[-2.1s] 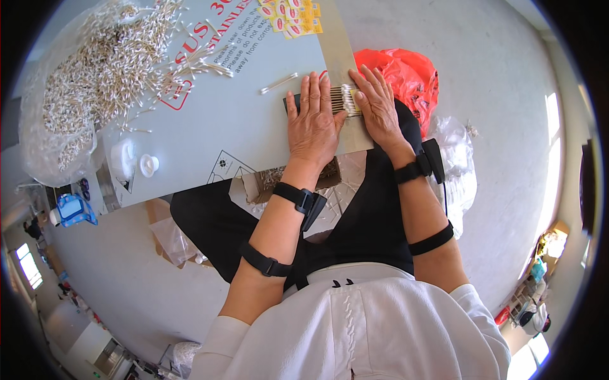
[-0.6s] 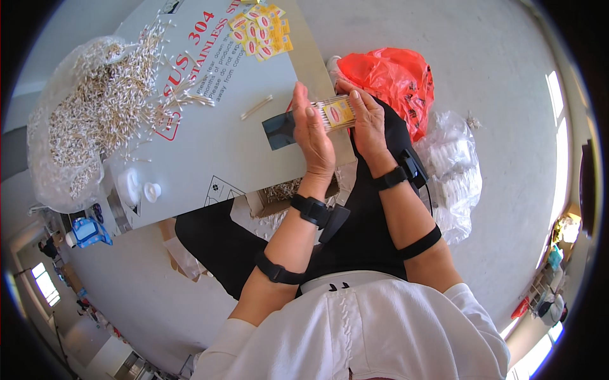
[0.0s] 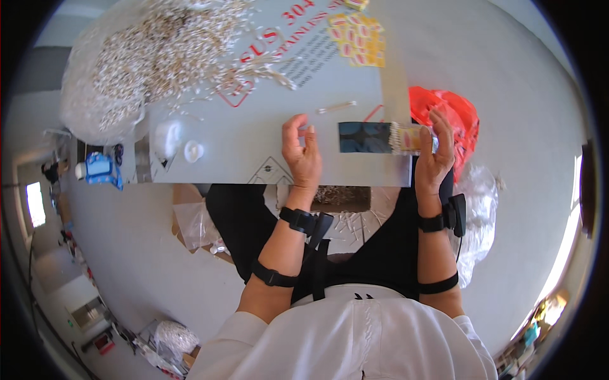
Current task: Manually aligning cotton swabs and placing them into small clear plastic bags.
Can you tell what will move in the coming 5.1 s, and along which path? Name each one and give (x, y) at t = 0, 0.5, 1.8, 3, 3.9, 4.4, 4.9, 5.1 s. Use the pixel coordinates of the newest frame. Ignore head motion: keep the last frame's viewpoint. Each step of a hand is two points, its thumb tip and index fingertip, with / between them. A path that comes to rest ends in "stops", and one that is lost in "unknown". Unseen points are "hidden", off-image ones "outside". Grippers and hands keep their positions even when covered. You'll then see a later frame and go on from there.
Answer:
row of wooden cotton swabs: hidden hidden (326, 127) (322, 118) (331, 139) stops
left hand: (311, 126)/(304, 113) (285, 80)/(286, 70) (283, 96)/(279, 92) (285, 105)/(280, 103) (312, 134)/(307, 135) (325, 103)/(324, 101) (303, 109)/(296, 101) (302, 136)/(301, 133)
right hand: (427, 127)/(432, 114) (344, 126)/(341, 118) (348, 115)/(348, 110) (330, 122)/(334, 123) (345, 132)/(342, 129) (351, 135)/(344, 130) (336, 141)/(334, 125) (336, 140)/(337, 130)

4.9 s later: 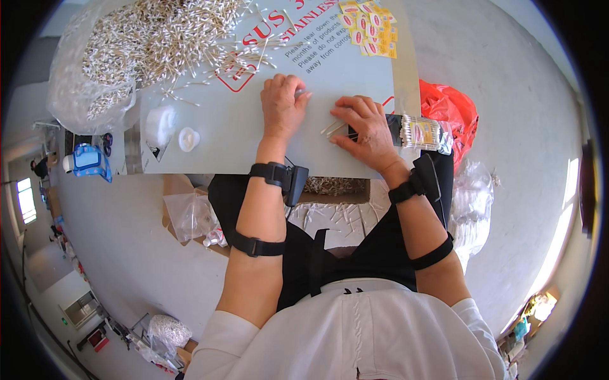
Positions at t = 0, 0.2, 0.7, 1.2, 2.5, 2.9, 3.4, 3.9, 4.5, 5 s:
left hand: (307, 96)/(301, 88) (306, 125)/(306, 121) (274, 116)/(273, 109) (286, 82)/(280, 67) (294, 151)/(294, 141) (303, 92)/(303, 84) (297, 155)/(302, 146) (275, 100)/(269, 86) (304, 85)/(302, 75) (313, 72)/(309, 71)
right hand: (342, 131)/(341, 115) (342, 130)/(344, 119) (346, 129)/(350, 123) (345, 130)/(351, 124) (352, 124)/(353, 113) (364, 115)/(364, 105) (363, 115)/(363, 104) (363, 117)/(363, 105) stops

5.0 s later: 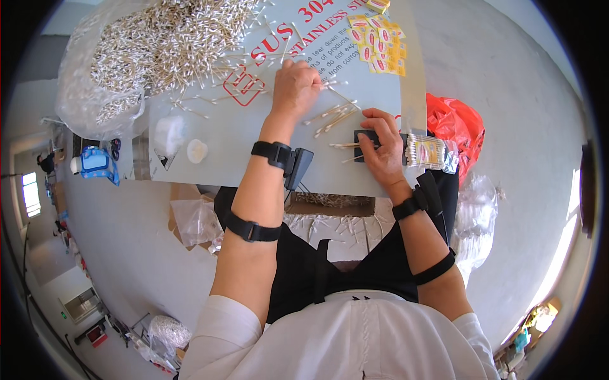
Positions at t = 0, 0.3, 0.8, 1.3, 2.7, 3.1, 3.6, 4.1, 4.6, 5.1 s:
row of wooden cotton swabs: (346, 146) (346, 146) (346, 146) (325, 122) (346, 144) (342, 145) (350, 143) (348, 135) (347, 129) (348, 129)
left hand: (318, 87)/(315, 85) (315, 82)/(313, 79) (317, 101)/(323, 98) (291, 108)/(295, 101) (339, 143)/(312, 111) (297, 114)/(284, 92) (345, 157)/(326, 117) (365, 183)/(353, 134) (370, 167)/(354, 121) (372, 165)/(353, 121)
right hand: (365, 138)/(366, 127) (362, 122)/(365, 111) (364, 105)/(367, 105) (330, 105)/(331, 102) (377, 151)/(382, 127) (380, 128)/(381, 107) (395, 114)/(386, 98) (395, 124)/(386, 109) (369, 143)/(371, 132) (365, 135)/(371, 135)

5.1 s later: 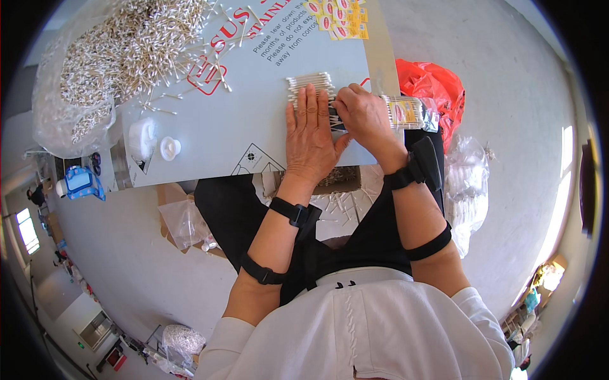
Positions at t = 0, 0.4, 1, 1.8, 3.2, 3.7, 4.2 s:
row of wooden cotton swabs: (313, 97) (315, 97) (321, 104) (321, 106) (327, 108) stops
left hand: (348, 134)/(321, 92) (333, 117)/(303, 84) (308, 93)/(300, 74) (319, 140)/(318, 134) (300, 93)/(292, 71) (278, 87)/(279, 65) (300, 93)/(283, 66)
right hand: (336, 104)/(343, 104) (355, 98)/(353, 91) (351, 79)/(341, 65) (367, 89)/(353, 78) (354, 86)/(350, 68) (353, 74)/(343, 59) (361, 78)/(351, 62)

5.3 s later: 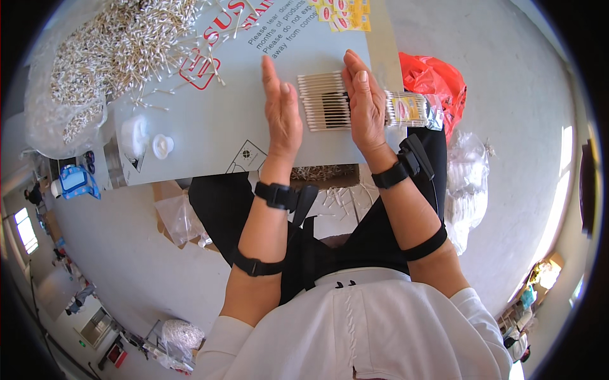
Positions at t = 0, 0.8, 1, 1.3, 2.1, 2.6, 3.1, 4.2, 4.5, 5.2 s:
left hand: (292, 83)/(270, 58) (301, 105)/(275, 74) (278, 125)/(269, 106) (283, 123)/(279, 109) (346, 145)/(321, 99) stops
right hand: (365, 71)/(349, 53) (377, 82)/(367, 69) (357, 193)/(343, 186) outside/(287, 376) (365, 128)/(363, 125) (356, 121)/(353, 119) (355, 117)/(352, 110) (351, 102)/(348, 98) (349, 100)/(346, 98) (339, 92)/(340, 91)

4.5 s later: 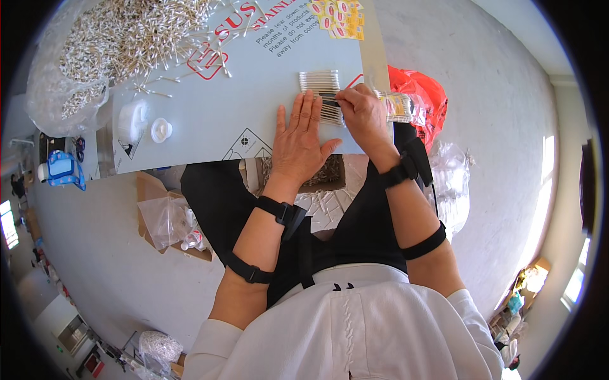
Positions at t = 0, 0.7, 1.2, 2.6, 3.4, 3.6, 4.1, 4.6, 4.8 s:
row of wooden cotton swabs: (323, 98) (323, 99) (324, 106) (335, 104) (349, 104) (350, 104) (358, 104) (366, 104) (364, 102)
small bunch of a few cotton swabs: hidden hidden (317, 79) (316, 65) stops
right hand: (342, 100)/(338, 98) (332, 93)/(333, 92) (333, 87)/(332, 83) (360, 91)/(354, 76) (367, 119)/(366, 88) (360, 123)/(357, 97) (384, 110)/(388, 87) (382, 112)/(384, 87) (397, 102)/(401, 82)

